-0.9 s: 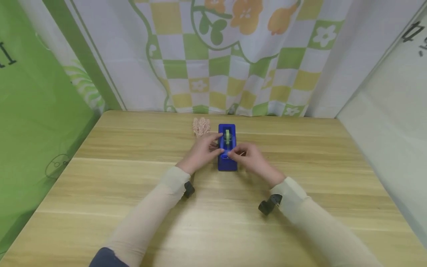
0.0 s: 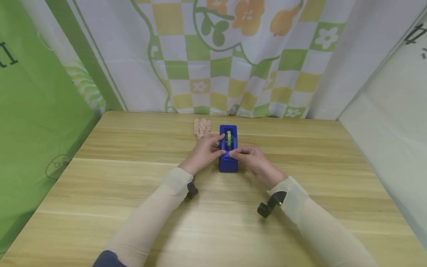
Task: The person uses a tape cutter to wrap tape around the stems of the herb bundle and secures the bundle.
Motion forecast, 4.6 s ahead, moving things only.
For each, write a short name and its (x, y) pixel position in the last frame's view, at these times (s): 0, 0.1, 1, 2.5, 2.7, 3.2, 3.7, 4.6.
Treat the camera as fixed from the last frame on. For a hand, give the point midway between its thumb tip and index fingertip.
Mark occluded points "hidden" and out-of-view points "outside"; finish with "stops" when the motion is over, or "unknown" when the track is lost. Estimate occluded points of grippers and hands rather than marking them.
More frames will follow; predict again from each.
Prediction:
strip of clear tape: hidden hidden (229, 151) (232, 162) (232, 164) (231, 167) (231, 169) (231, 171)
right hand: (233, 154) (233, 154) (232, 153) (233, 174) (233, 177) (233, 182) (233, 186) (233, 192)

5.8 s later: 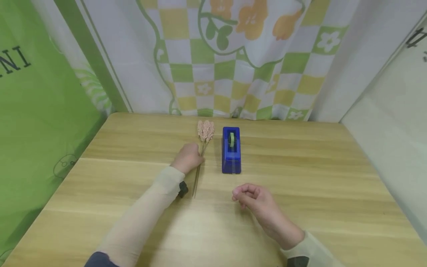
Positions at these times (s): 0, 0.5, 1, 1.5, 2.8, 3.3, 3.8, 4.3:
pink dried herb bundle: (204, 142) (205, 142) (204, 124) (195, 139) (211, 181) (230, 178) (248, 179) (256, 182)
left hand: (205, 159) (203, 159) (197, 146) (177, 155) (186, 188) (206, 182) (225, 182) (233, 184)

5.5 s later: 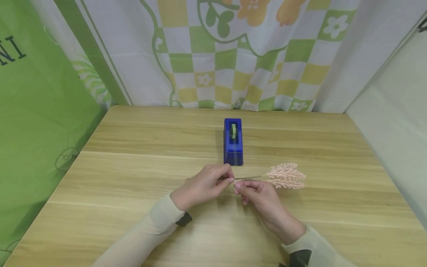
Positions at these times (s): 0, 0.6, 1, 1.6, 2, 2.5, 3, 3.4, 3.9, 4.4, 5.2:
right hand: (237, 186) (237, 183) (238, 182) (234, 196) (239, 187) (239, 177) (239, 177) (240, 177) (240, 178) (243, 179) (243, 180)

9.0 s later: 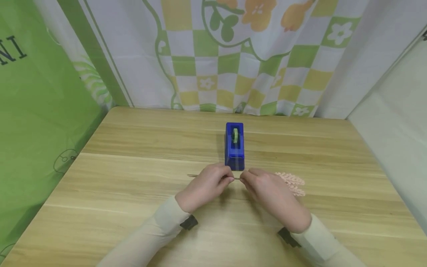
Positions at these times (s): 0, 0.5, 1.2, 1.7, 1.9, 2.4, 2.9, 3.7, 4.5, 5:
pink dried herb bundle: (262, 180) (262, 178) (262, 179) (261, 176) (261, 176) (261, 174) (262, 174) (261, 172) stops
right hand: (245, 180) (244, 179) (245, 179) (245, 176) (245, 176) (244, 176) (245, 174) (245, 173) (241, 167) (241, 165)

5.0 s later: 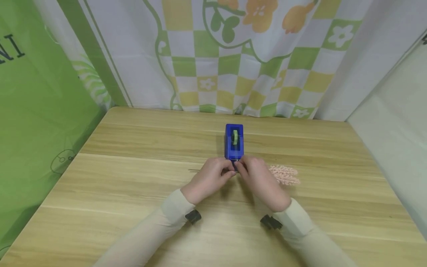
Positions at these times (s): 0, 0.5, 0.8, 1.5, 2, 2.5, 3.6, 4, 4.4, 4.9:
left hand: (238, 174) (234, 162) (234, 156) (235, 156) (235, 157) (235, 157) (238, 169) stops

